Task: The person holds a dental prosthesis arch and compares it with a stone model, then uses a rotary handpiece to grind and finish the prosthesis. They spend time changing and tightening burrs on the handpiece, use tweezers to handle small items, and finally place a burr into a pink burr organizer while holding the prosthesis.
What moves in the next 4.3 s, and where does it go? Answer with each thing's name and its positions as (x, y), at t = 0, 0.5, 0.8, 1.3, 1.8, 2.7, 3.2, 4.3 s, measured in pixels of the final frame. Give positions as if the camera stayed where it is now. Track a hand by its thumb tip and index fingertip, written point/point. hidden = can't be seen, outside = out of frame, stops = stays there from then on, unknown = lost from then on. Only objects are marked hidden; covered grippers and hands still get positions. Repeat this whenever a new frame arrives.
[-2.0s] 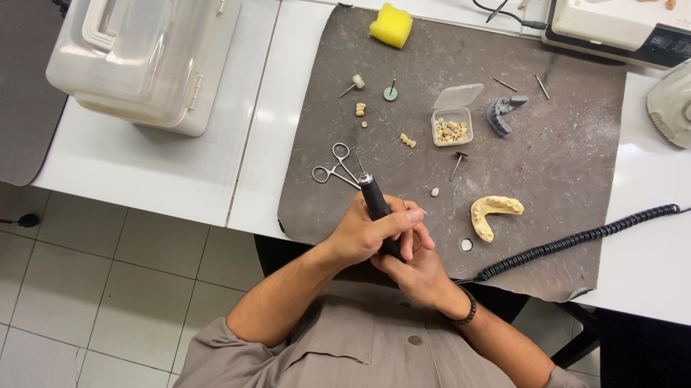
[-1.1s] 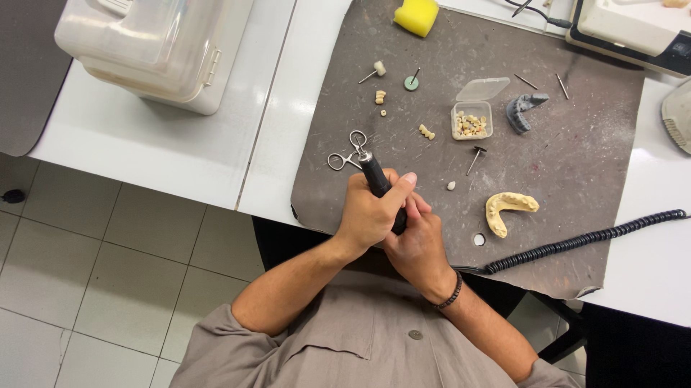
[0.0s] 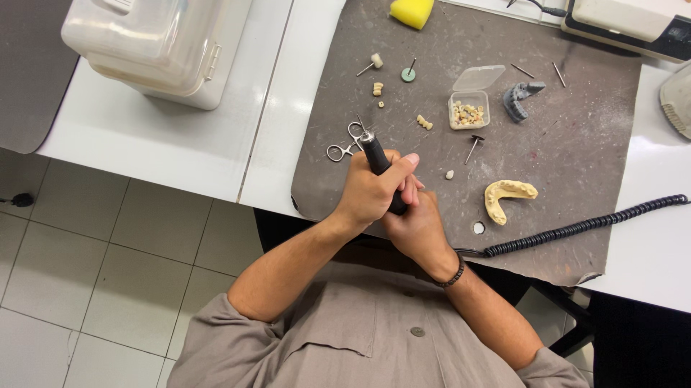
black rotary handpiece: (384, 175) (393, 183) (389, 169) (389, 187) (384, 179) (324, 182) stops
steel locking forceps: (348, 148) (348, 148) (348, 148) (348, 148) (348, 148) (421, 132) (382, 345) (374, 344)
thin metal burr: (362, 124) (375, 136) (368, 124) (378, 135) (378, 126) (288, 129) (288, 126) (295, 125)
left hand: (414, 159)/(404, 188) (429, 180)/(404, 206) (427, 161)/(401, 188) (430, 192)/(404, 218) (421, 182)/(392, 207) (340, 156)/(323, 183) (342, 156)/(323, 182) (346, 160)/(326, 183)
right hand: (381, 202)/(385, 198) (383, 228)/(395, 227) (385, 205)/(391, 189) (384, 249)/(398, 245) (373, 245)/(382, 246) (435, 144)/(430, 109) (390, 338)/(363, 287) (425, 381)/(400, 350)

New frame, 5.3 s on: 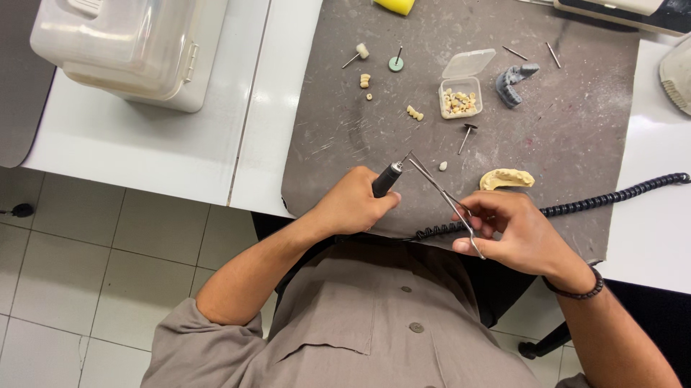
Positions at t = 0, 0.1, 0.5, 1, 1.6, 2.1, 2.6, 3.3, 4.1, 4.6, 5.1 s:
black rotary handpiece: (377, 191) (377, 190) (378, 194) (379, 195) (378, 199) (377, 198) (381, 201) (384, 261) (382, 232) (391, 189) (386, 162)
steel locking forceps: (446, 197) (445, 199) (445, 199) (447, 201) (445, 205) (440, 204) (445, 220) (518, 170) (590, 122) (587, 116) (570, 110)
thin metal burr: (405, 158) (406, 158) (407, 163) (410, 166) (411, 168) (407, 166) (418, 173) (429, 244) (541, 91) (552, 83) (538, 83)
left hand: (397, 197)/(368, 209) (398, 198)/(370, 208) (395, 203)/(367, 214) (396, 204)/(369, 215) (395, 206)/(367, 217) (394, 205)/(367, 216) (397, 209)/(374, 220) (392, 270)/(386, 276) (408, 242)/(381, 255) (424, 181)/(395, 203) (419, 149)/(391, 169)
right hand: (456, 248)/(459, 224) (456, 251)/(457, 226) (459, 248)/(462, 230) (468, 241)/(465, 224) (462, 247)/(460, 217) (451, 249)/(452, 220) (465, 257)/(437, 228) (427, 259)/(422, 272) (546, 108)/(551, 103) (430, 246)/(426, 212) (565, 137)/(580, 111)

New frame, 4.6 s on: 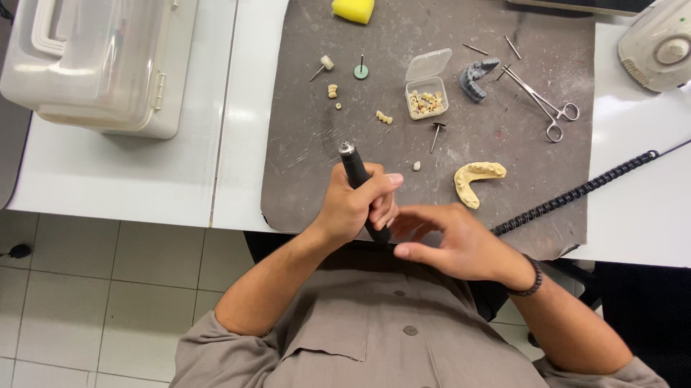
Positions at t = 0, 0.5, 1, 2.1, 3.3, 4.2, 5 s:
black rotary handpiece: (364, 191) (359, 165) (396, 123) (374, 108) (326, 80) (435, 107) (343, 82)
steel locking forceps: (539, 100) (533, 96) (542, 98) (560, 83) (576, 84) (599, 81) (599, 81)
thin metal burr: (502, 72) (500, 73) (501, 74) (527, 44) stops
left hand: (395, 180)/(370, 204) (390, 149)/(364, 171) (431, 117)/(401, 140) (406, 92)/(384, 112) (344, 46)/(323, 78) (486, 90)/(443, 136) (365, 55)/(340, 85)
right hand: (409, 243)/(403, 210) (535, 122)/(546, 96) (551, 143)/(550, 115) (553, 126)/(598, 82) (566, 117)/(586, 117) (499, 187)/(482, 142) (485, 30)/(486, 23)

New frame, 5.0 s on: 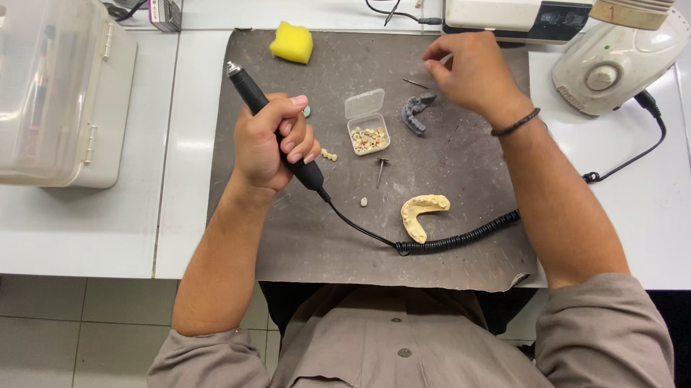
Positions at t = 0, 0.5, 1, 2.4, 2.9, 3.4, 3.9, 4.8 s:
black rotary handpiece: (276, 127) (285, 127) (312, 138) (342, 151) (344, 151) (346, 151) (344, 148) (345, 154)
thin metal burr: (416, 83) (410, 75) (469, 12) (366, 97) (356, 112) (357, 115) (330, 111) (286, 105)
left hand: (297, 100)/(273, 130) (309, 98)/(286, 127) (347, 124)/(323, 151) (370, 143)/(353, 162) (372, 145)/(356, 164) (374, 141)/(353, 161) (370, 140)/(355, 158) (370, 123)/(361, 158)
right hand: (425, 63)/(426, 56) (415, 74)/(411, 63) outside (383, 75)/(383, 66) (373, 90)/(375, 79) (374, 97)/(369, 92) (358, 113)/(358, 109) (359, 193)/(372, 182)

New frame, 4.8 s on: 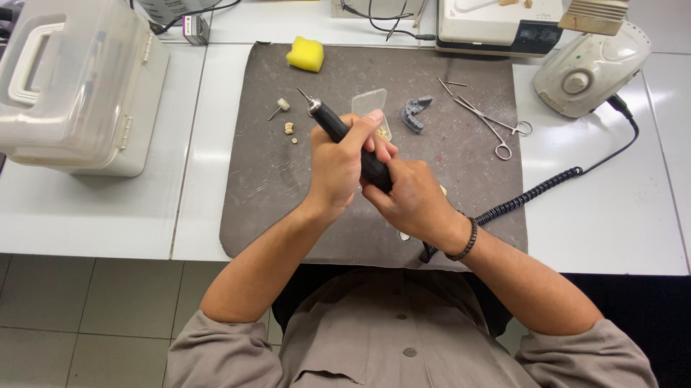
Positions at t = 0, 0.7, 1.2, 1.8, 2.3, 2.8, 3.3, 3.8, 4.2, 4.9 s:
black rotary handpiece: (352, 145) (371, 190) (556, 190) (506, 155) (487, 164) (488, 137) (488, 137) (488, 137) hidden hidden
thin metal burr: (304, 96) (336, 145) (412, 125) (474, 108) (448, 122) (449, 108) hidden hidden hidden hidden
yellow dental arch model: (443, 191) (443, 191) (443, 191) (443, 191) (443, 191) (410, 199) (115, 184) outside outside outside
left hand: (375, 114)/(367, 144) (405, 183)/(399, 202) (324, 191)/(307, 147) (282, 206)/(262, 176) (301, 233)/(275, 180) (303, 223)/(281, 179) (170, 205)/(205, 183) outside outside outside
right hand: (364, 183)/(375, 173) (370, 220)/(378, 203) (554, 182)/(535, 182) (497, 172)/(516, 177) (480, 176)/(505, 165) (410, 236)/(424, 187) (183, 232)/(179, 175) (49, 236)/(48, 206) (14, 251)/(19, 192) (3, 210)/(21, 175)

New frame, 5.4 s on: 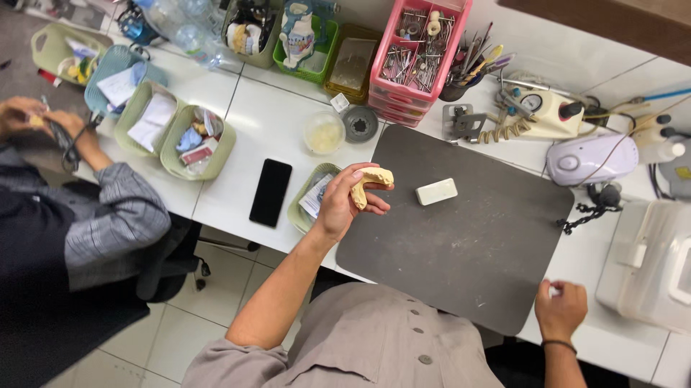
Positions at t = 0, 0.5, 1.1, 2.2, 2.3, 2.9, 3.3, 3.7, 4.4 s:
yellow dental arch model: (366, 178) (345, 157) (345, 148) (336, 145) stops
gray polishing wheel burr: hidden hidden hidden (452, 40) (446, 49) hidden hidden hidden (440, 53)
left hand: (358, 172)/(379, 166) (340, 149)/(361, 156) (338, 141)/(358, 149) (330, 137)/(350, 145) stops
right hand: (545, 267)/(551, 278) (447, 116)/(456, 109) (435, 71)/(436, 63) (455, 45)/(459, 37) (448, 54)/(456, 44) (418, 51)/(428, 49) (420, 59)/(431, 44) (440, 43)/(441, 36) (446, 75)/(449, 66)

